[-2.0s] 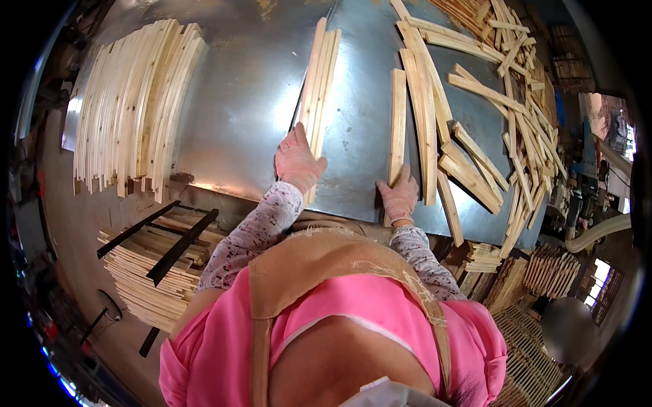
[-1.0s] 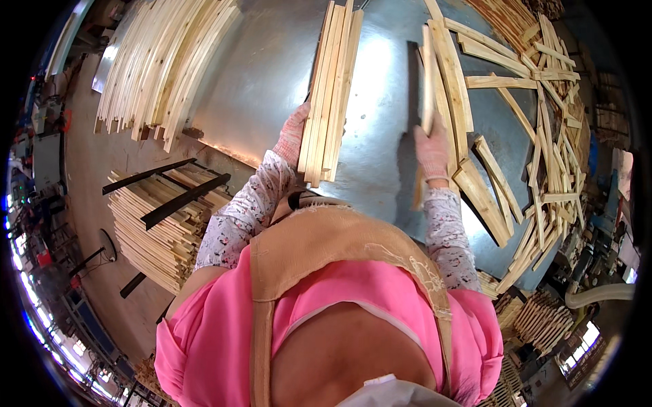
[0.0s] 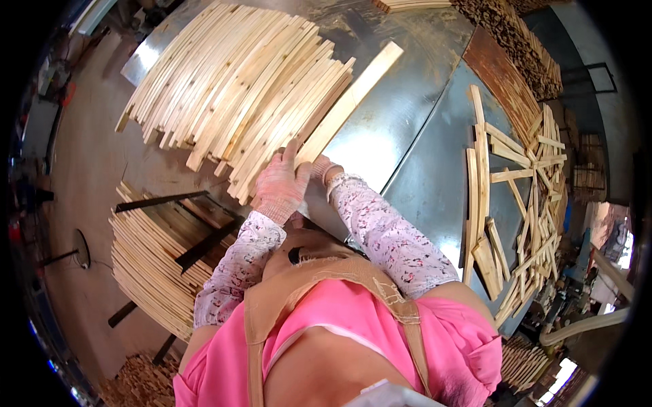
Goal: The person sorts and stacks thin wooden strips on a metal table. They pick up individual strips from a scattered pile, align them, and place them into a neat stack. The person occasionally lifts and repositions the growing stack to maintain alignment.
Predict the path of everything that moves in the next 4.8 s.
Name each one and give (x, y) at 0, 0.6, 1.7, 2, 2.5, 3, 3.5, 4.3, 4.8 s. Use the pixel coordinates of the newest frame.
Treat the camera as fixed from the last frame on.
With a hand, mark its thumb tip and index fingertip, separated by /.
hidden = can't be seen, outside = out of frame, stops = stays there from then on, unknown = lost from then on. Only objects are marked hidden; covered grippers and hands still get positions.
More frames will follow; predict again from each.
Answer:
pale wooden strip: (340, 112) (319, 139) (462, 232) (452, 197) (461, 167) (458, 171) (434, 184) (436, 167) (435, 173)
pale wooden strip: (472, 209) (472, 209) (472, 209) (505, 190) (491, 179) (482, 179) (460, 184) hidden hidden
pale wooden strip: (482, 185) (482, 185) (482, 185) (482, 185) (482, 185) (482, 185) (482, 185) (475, 175) (450, 164)
pale wooden strip: hidden hidden (489, 174) (489, 174) (489, 174) (489, 174) (489, 174) (489, 174) (455, 168)
left hand: (304, 165)/(289, 143) (332, 153)/(336, 125) (439, 234)/(431, 234) (445, 205)/(440, 204) (458, 181)/(446, 178) (453, 195)/(441, 190) (428, 199)/(416, 201) (408, 219)/(407, 186) (416, 201)/(410, 181)
right hand: (292, 164)/(296, 156) (340, 160)/(341, 151) (453, 254)/(451, 246) (472, 211)/(481, 202) (458, 197)/(456, 186) (455, 203)/(458, 191) (431, 203)/(423, 192) (466, 208)/(477, 199) (450, 203)/(458, 189)

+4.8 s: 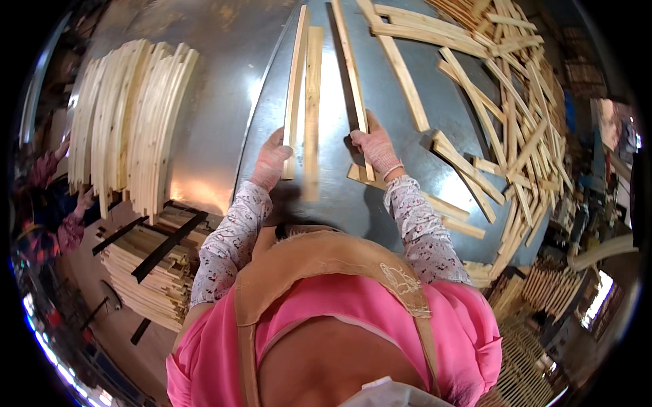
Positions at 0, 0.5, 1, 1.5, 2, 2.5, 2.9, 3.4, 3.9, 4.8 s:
pale wooden strip: (312, 112) (312, 112) (284, 98) (286, 121) (186, 123) hidden hidden hidden hidden hidden
pale wooden strip: (295, 90) outside outside stops
pale wooden strip: (352, 86) (353, 58) (378, 56) (294, 117) (188, 122) hidden hidden hidden hidden hidden
pale wooden strip: (395, 61) (395, 61) (383, 48) (303, 113) (190, 122) hidden hidden hidden hidden hidden
pale wooden strip: (410, 191) (410, 191) (410, 191) (410, 191) (410, 191) (482, 236) (433, 186) (360, 158) (250, 149) (179, 134)
pale wooden strip: (453, 225) (453, 225) (453, 225) (453, 225) (443, 222) (431, 217) (382, 166) (331, 132) (282, 135) (229, 132)
pair of pale wooden strips: (468, 171) (468, 171) (468, 171) (468, 171) (468, 171) (468, 171) (468, 176) (438, 151) (303, 140) (240, 131)
left hand: (293, 147)/(287, 125) (251, 7)/(256, 9) (282, 124)/(278, 92) (296, 153)/(278, 124) (175, 181)/(155, 166) (365, 192)/(382, 177) (297, 191)/(293, 168) (310, 181)/(302, 168) (274, 157)/(284, 155) (229, 171)/(228, 156)
right hand: (356, 132)/(371, 110) (368, 128)/(386, 106) (391, 102)/(405, 86) (281, 184)/(289, 175) (391, 214)/(401, 196) (450, 227)/(457, 211) (467, 195)/(479, 175) (435, 164)/(450, 143) (295, 117)/(297, 118) (229, 123)/(250, 98)

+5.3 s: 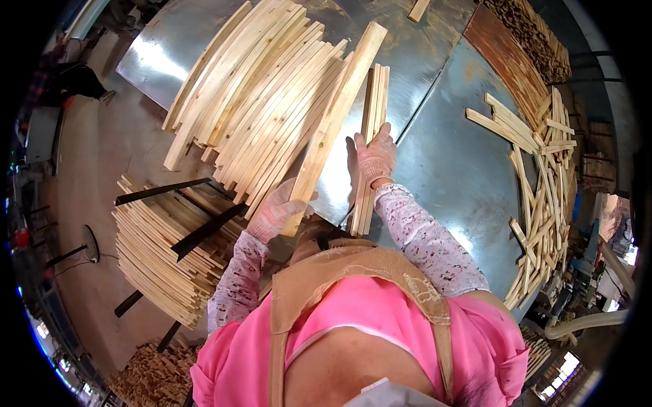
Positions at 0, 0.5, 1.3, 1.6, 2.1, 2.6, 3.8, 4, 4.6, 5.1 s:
pale wooden strip: (330, 127) (357, 109) (466, 180) (474, 185) (532, 139) (555, 133) hidden hidden hidden hidden
pair of pale wooden strips: (373, 148) (326, 132) hidden hidden hidden hidden hidden hidden hidden hidden
few pale wooden strips: (511, 122) (511, 122) (511, 122) (511, 122) (511, 122) (517, 127) (470, 169) (470, 169) (476, 170) (413, 164)
pale wooden strip: (499, 130) (499, 130) (499, 130) (499, 130) (499, 130) (499, 131) (460, 207) (477, 210) (476, 212) (416, 183)
pair of pale wooden strips: hidden (523, 182) (523, 182) (523, 182) (523, 182) (517, 180) (491, 222) (483, 222) (483, 217) (438, 189)
left hand: (304, 204)/(308, 180) (334, 189)/(333, 168) (436, 224)/(433, 212) (449, 229)/(446, 218) (487, 174)/(493, 148) (493, 132)/(501, 114) (428, 244)/(427, 222) (461, 237)/(455, 221) (440, 202)/(436, 178) (394, 209)/(384, 195)
right hand: (358, 135)/(388, 125) (340, 136)/(338, 137) (494, 154)/(493, 150) (497, 163)/(492, 160) (517, 171)/(522, 167) (515, 194)/(522, 181) (468, 242)/(465, 237) (459, 241)/(451, 234) (457, 240)/(454, 231) (418, 225)/(414, 206)

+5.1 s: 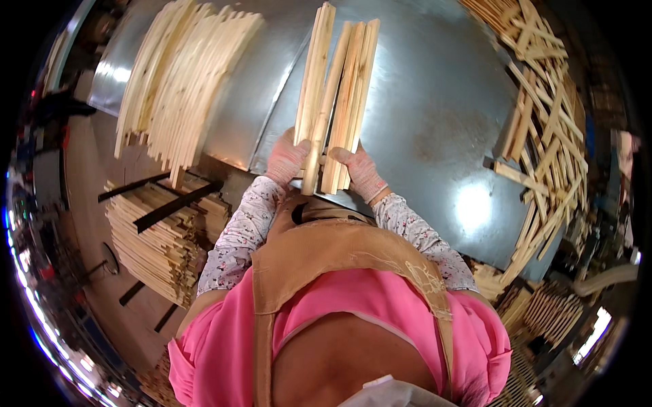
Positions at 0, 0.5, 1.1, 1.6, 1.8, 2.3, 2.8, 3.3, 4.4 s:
few pale wooden strips: (313, 86) (214, 92) hidden hidden hidden hidden hidden hidden hidden
pale wooden strip: (326, 107) (243, 94) hidden hidden hidden hidden hidden hidden hidden
pair of pale wooden strips: (350, 105) (255, 89) (299, 71) (246, 88) (249, 85) hidden hidden hidden hidden
pale wooden strip: hidden hidden (262, 87) (139, 79) (143, 77) hidden hidden hidden hidden
pale wooden strip: hidden hidden hidden hidden hidden (211, 86) (223, 70) (203, 83) (252, 100)
left hand: (308, 141)/(301, 131) (213, 132)/(204, 114) (220, 54)/(220, 45) (142, 90)/(131, 83) (142, 96)/(134, 87) (190, 104)/(176, 92) (207, 112)/(204, 105) (190, 103)/(198, 93) (233, 122)/(238, 112)
right hand: (331, 151)/(336, 134) (241, 142)/(236, 137) (287, 138)/(297, 131) (227, 134)/(262, 110) (234, 125)/(262, 102) (257, 29)/(262, 16) (270, 29)/(274, 17) (238, 110)/(260, 95) (254, 94)/(251, 96)

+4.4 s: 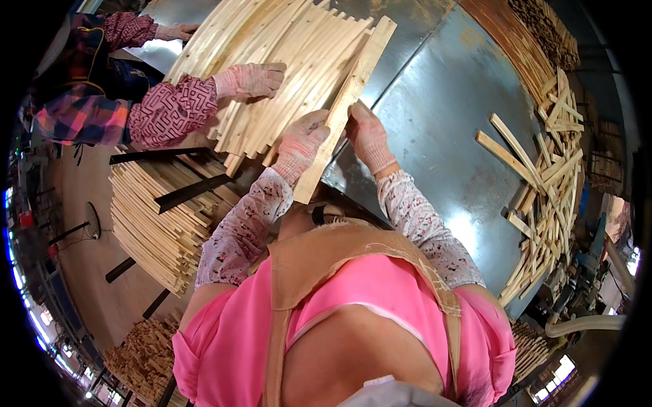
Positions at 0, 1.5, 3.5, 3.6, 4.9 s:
pale wooden strip: (341, 110) (526, 107) hidden hidden hidden
few pale wooden strips: (511, 158) (511, 158) (430, 133) (428, 134) (348, 103)
left hand: (327, 128)/(328, 118) (486, 178)/(477, 162) (441, 176)/(428, 156) (438, 174)/(426, 155) (334, 159)/(315, 140)
right hand: (353, 108)/(342, 105) (547, 114)/(543, 113) (434, 171)/(430, 165) (427, 172)/(425, 167) (351, 116)/(347, 114)

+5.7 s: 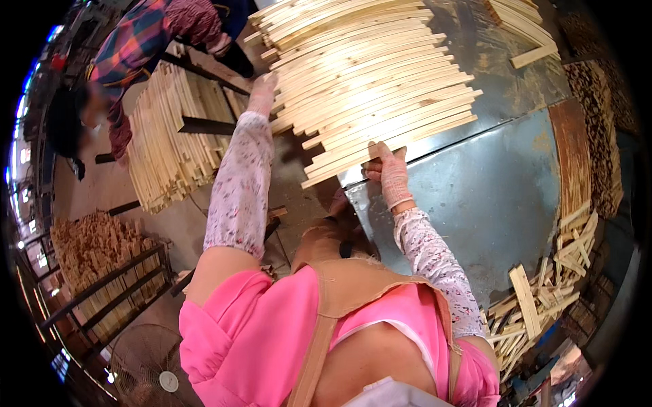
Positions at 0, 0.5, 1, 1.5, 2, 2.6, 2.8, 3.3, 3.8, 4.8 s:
wide stack of aligned wooden strips: (372, 102) (415, 129) (450, 124) (530, 83) (419, 146) (401, 93) (407, 77) stops
pale wooden strip: hidden hidden hidden hidden hidden hidden (395, 110) (408, 73) (430, 158) (436, 168)
left hand: (275, 72)/(278, 76) (351, 132)/(341, 114) (417, 80)/(415, 61) (474, 36)/(476, 17) (360, 107)/(371, 95) (358, 89)/(352, 54) (369, 128)/(365, 85) (355, 101)/(356, 80) (401, 167)/(398, 157) (417, 193)/(428, 171)
right hand: (378, 143)/(386, 146) (455, 163)/(464, 160) (478, 150)/(494, 143) (533, 150)/(556, 145) (433, 203)/(454, 190) (381, 158)/(392, 146) (456, 92)/(458, 94) (478, 57)/(481, 50) (411, 177)/(413, 170) (518, 297)/(527, 285)

